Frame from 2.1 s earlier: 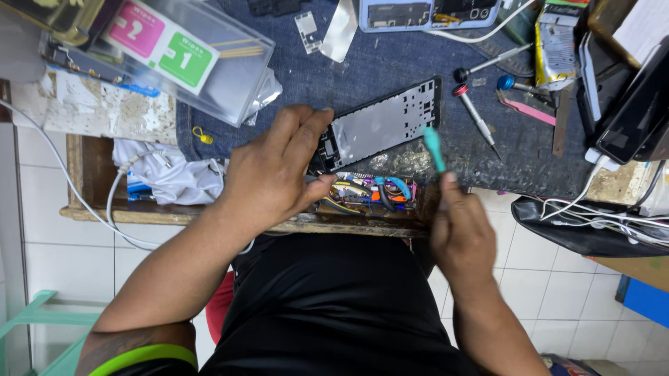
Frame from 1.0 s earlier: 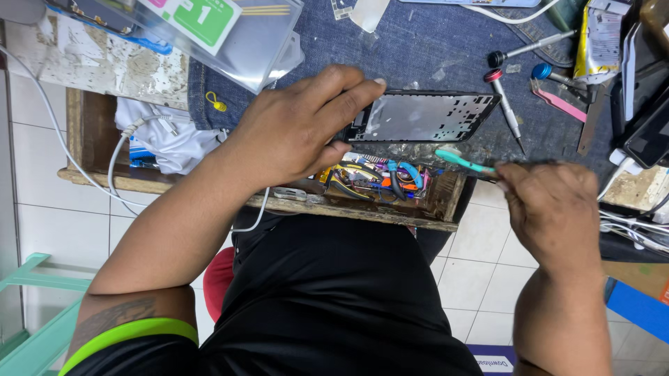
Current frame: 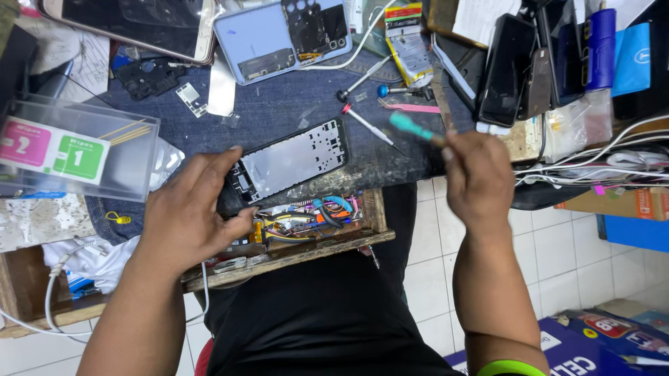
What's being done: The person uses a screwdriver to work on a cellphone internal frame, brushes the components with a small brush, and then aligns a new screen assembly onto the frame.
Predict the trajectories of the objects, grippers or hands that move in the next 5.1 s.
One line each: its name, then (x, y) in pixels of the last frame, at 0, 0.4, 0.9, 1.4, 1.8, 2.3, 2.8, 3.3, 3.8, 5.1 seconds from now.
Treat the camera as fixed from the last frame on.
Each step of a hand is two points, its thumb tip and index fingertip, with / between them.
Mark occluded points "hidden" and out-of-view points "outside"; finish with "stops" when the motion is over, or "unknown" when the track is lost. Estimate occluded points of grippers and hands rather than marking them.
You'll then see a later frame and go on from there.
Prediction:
black and silver phone frame: (286, 163) (284, 166) (294, 157) (304, 153) (303, 154) (306, 156) (307, 156) (307, 155) (304, 159) (303, 160)
teal toothbrush: (426, 134) (441, 60) (437, 116) stops
pink tweezers: (414, 108) (414, 108) (410, 119) (387, 162) (381, 163) (380, 166) (379, 167) (357, 172) (345, 178) (290, 193)
left hand: (254, 215)/(236, 150) (247, 218)/(231, 154) (247, 203)/(241, 139) (253, 195)/(255, 135) (251, 194)/(254, 133) (252, 194)/(259, 135) (254, 194)/(260, 133) (253, 197)/(257, 133) (257, 201)/(257, 136) (256, 202)/(251, 138)
right hand: (446, 149)/(451, 134) (447, 81)/(452, 74) (414, 123)/(419, 120) (395, 168)/(391, 154) (400, 173)/(391, 156) (394, 166)/(397, 160) (390, 172)/(393, 165) (365, 178)/(370, 176) (352, 182)/(356, 180) (295, 200)/(298, 193)

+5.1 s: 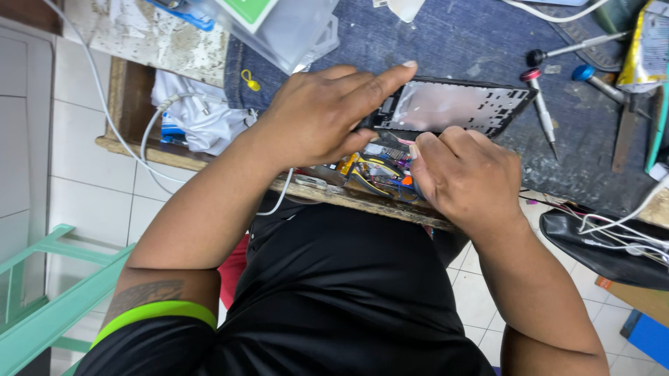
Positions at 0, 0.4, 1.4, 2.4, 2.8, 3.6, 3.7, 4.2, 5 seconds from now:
black and silver phone frame: (450, 108) (452, 109) (453, 98) (456, 77) (447, 71) (438, 67) (438, 68) (440, 65) (441, 101)
pink tweezers: (408, 143) (414, 146) (394, 145) (388, 130) (381, 105) (376, 102) (375, 102) (375, 106) (520, 130)
left hand: (370, 141)/(410, 63) (363, 137)/(408, 61) (367, 129)/(401, 52) (373, 136)/(392, 55) (371, 140)/(382, 63) (372, 145)/(373, 67) (372, 147)/(371, 67) (378, 148)/(375, 67) (399, 160)/(390, 78)
right hand: (414, 151)/(422, 145) (424, 149)/(432, 150) (402, 154)/(407, 150) (394, 144)/(386, 143) (386, 118)/(380, 120) (382, 113)/(367, 124) (381, 116)/(366, 127) (379, 119)/(372, 133) (519, 153)/(531, 123)

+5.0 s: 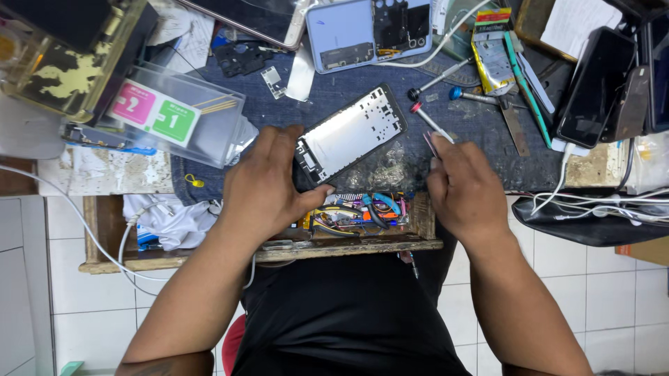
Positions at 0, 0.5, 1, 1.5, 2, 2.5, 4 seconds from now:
pink tweezers: (430, 144) (423, 137) (422, 137) (422, 136) (417, 130) (416, 129) (407, 109)
left hand: (328, 194)/(297, 128) (332, 197)/(304, 133) (339, 197)/(308, 138) stops
right hand: (436, 164)/(435, 136) (432, 166)/(427, 138) (432, 162)/(427, 139) (432, 163)/(426, 140) (430, 164)/(421, 136) (430, 163)/(420, 137) (421, 132)/(408, 111)

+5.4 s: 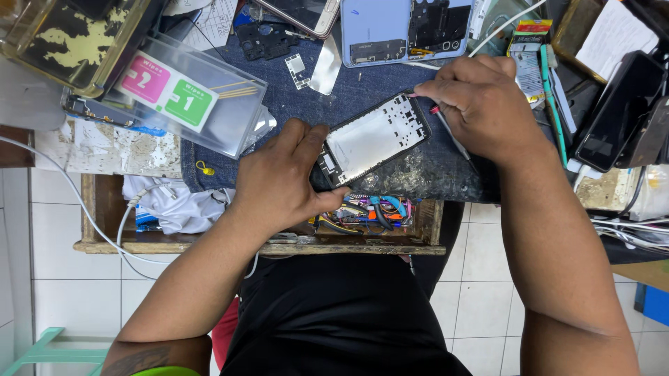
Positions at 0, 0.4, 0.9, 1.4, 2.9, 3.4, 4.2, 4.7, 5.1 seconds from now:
black and silver phone frame: (371, 139) (371, 139) (372, 141) (369, 138) (373, 136) (373, 137) (374, 136) (365, 141) (345, 151)
left hand: (347, 193)/(322, 126) (344, 197)/(321, 127) (347, 197)/(323, 125) (344, 195)/(320, 126) (346, 192)/(325, 121) (346, 193)/(325, 121) (346, 193)/(326, 126) (348, 196)/(306, 92) (345, 197)/(294, 90)
right hand: (436, 101)/(422, 96) (438, 93)/(421, 93) (415, 108)/(402, 105) (425, 104)/(411, 102) (424, 102)/(418, 87) (444, 98)/(436, 85) (449, 94)/(441, 84) (394, 110)/(386, 105) (362, 129)/(339, 117)

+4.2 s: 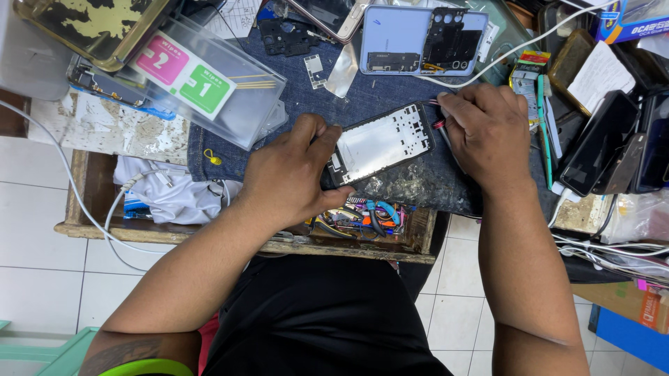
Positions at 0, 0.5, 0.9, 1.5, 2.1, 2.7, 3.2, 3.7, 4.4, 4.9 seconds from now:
black and silver phone frame: (379, 144) (372, 147) (353, 154) (349, 157) (358, 157) (376, 155) (373, 155) (375, 145) (364, 150) (377, 139)
teal toothbrush: (544, 132) (544, 132) (544, 132) (544, 132) (544, 132) (544, 132) (581, 88) (364, 168) (349, 135) (342, 158)
pink tweezers: (434, 101) hidden hidden hidden hidden (492, 147) (508, 161) stops
left hand: (347, 196)/(335, 129) (349, 200)/(322, 94) (345, 200)/(313, 90) (344, 194)/(309, 85) (346, 189)/(314, 85) (346, 203)/(334, 118) (343, 202)/(332, 130) (351, 216)/(364, 187) (350, 215)/(366, 186) (349, 213)/(362, 182)
right hand: (450, 113)/(444, 103) (400, 122)/(393, 116) (368, 137)/(349, 122) (346, 133)/(334, 125) (358, 139)/(338, 132) (494, 157)/(502, 147) (581, 123)/(589, 121) (389, 176)/(377, 159) (378, 160)/(364, 140) (371, 164)/(360, 148)

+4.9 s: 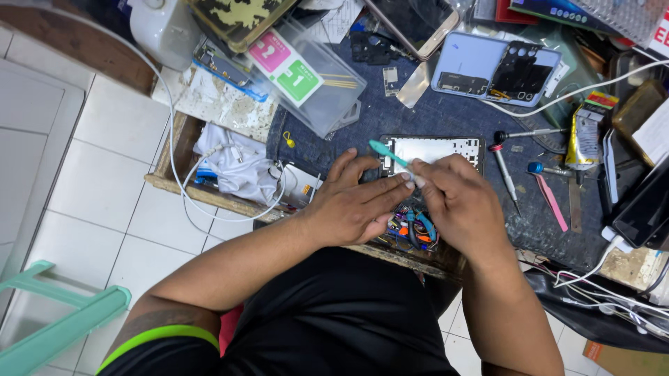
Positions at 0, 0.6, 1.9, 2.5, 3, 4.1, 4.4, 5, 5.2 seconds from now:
black and silver phone frame: (433, 153) (424, 155) (431, 153) (435, 152) (432, 151) (421, 145) stops
teal toothbrush: (402, 162) (413, 147) (451, 149) (459, 151) (501, 138) (467, 136) (452, 145) (468, 128) (473, 137)
left hand: (388, 217)/(411, 189) (387, 216)/(407, 186) (396, 213)/(412, 181) (418, 210)/(424, 166) (412, 184)/(418, 164) (391, 181)/(411, 131) stops
right hand: (424, 174)/(417, 157) (427, 173)/(425, 150) (456, 180)/(456, 157) (478, 175)/(478, 160) (522, 153)/(509, 139) (468, 162)/(464, 147) (467, 162)/(466, 145) (472, 156)/(470, 137) (471, 163)/(471, 146)

